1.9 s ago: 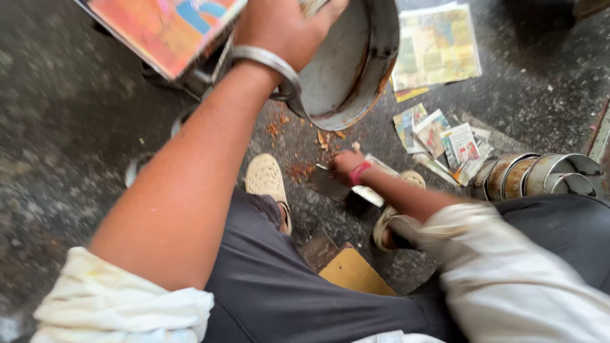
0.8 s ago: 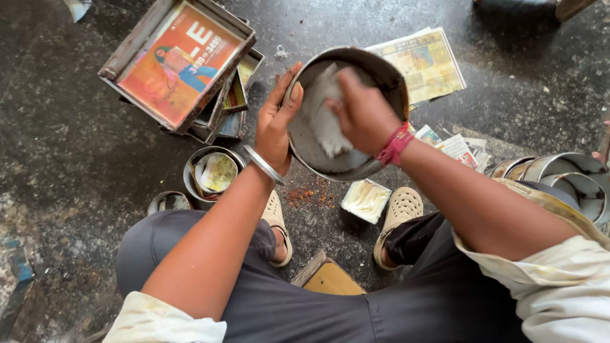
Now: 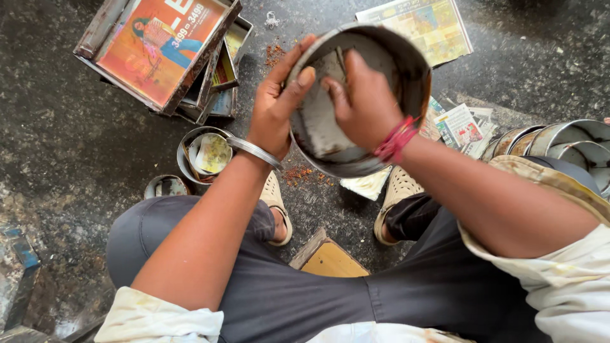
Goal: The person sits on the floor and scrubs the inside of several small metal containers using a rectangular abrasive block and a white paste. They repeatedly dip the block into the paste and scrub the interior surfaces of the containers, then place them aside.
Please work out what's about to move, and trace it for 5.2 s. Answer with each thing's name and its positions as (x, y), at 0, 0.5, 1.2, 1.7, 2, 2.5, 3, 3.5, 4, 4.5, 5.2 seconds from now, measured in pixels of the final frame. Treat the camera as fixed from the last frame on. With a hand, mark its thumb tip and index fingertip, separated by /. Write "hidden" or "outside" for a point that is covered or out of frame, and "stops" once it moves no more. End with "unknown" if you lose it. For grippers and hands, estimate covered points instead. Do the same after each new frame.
round metal baking tin: (358, 99) (341, 111) (311, 109) (314, 107) (316, 106) (300, 118) (293, 129) (288, 116) (281, 108) (282, 111) (282, 114)
flat rectangular metal scraper: (326, 107) (310, 150) (320, 121) (319, 148) (324, 112) (346, 101) (327, 118) (338, 96) (344, 107) (331, 103) (332, 106)
left hand: (306, 81)/(308, 44) (315, 91)/(314, 44) (288, 90)/(298, 50) (288, 90)/(298, 53) (288, 85)/(300, 54) (292, 87)/(291, 50) (297, 95)/(297, 66) (290, 85)/(289, 54) (282, 74)/(274, 46) (285, 76)/(278, 48) (284, 79)/(279, 49)
right hand: (319, 95)/(333, 79) (323, 140)/(315, 131) (337, 115)/(323, 108) (329, 140)/(313, 134) (337, 114)/(320, 108) (361, 94)/(354, 78) (340, 127)/(338, 112) (346, 106)/(346, 87) (349, 108)/(349, 88) (340, 105)/(341, 88) (341, 108)/(342, 93)

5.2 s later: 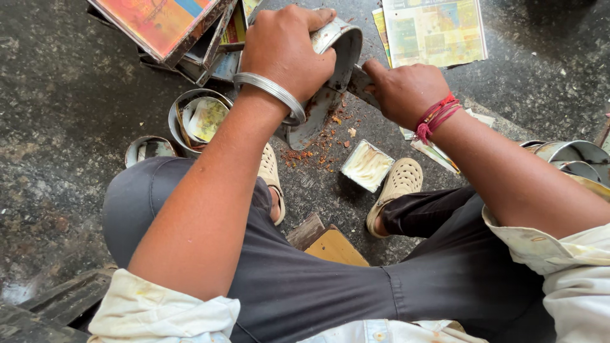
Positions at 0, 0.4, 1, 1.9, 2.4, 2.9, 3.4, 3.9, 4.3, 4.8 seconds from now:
round metal baking tin: (318, 84) (322, 85) (341, 91) (365, 66) (373, 53) (332, 60) (341, 18) (378, 52) (410, 68) (416, 75)
flat rectangular metal scraper: (363, 86) (361, 89) (369, 99) (381, 115) (363, 132) (497, 22) (449, 33) (435, 46) (367, 91) (360, 111)
left hand: (329, 44)/(330, 9) (331, 47)/(332, 12) (347, 62)/(358, 27) (361, 51)/(365, 12) (356, 53)/(373, 1) (284, 31)/(300, 35) (289, 16)/(299, 8) (351, 34)/outside (356, 29)/(362, 5) (371, 39)/(370, 5)
right hand: (372, 89)/(376, 74) (369, 91)/(373, 76) (369, 91)/(379, 79) (362, 106)/(374, 90) (358, 109)/(362, 88) outside (438, 41)/outside (441, 32)/(465, 2) (373, 61)/(387, 31) (368, 72)/(383, 40)

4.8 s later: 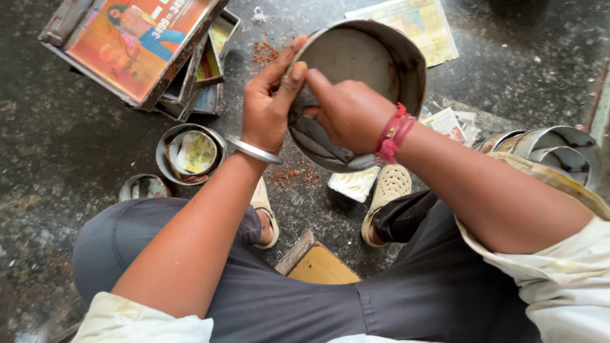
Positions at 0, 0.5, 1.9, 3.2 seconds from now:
round metal baking tin: (355, 94) (349, 95) (302, 110) (294, 38)
flat rectangular metal scraper: (315, 131) (319, 137) (314, 131) (426, 3)
left hand: (303, 68)/(301, 37) (301, 66)/(299, 38) (274, 77)/(284, 55) (267, 60)/(282, 20)
right hand: (316, 95)/(323, 64) (327, 140)/(316, 112) (322, 120)/(311, 104) outside/(459, 5)

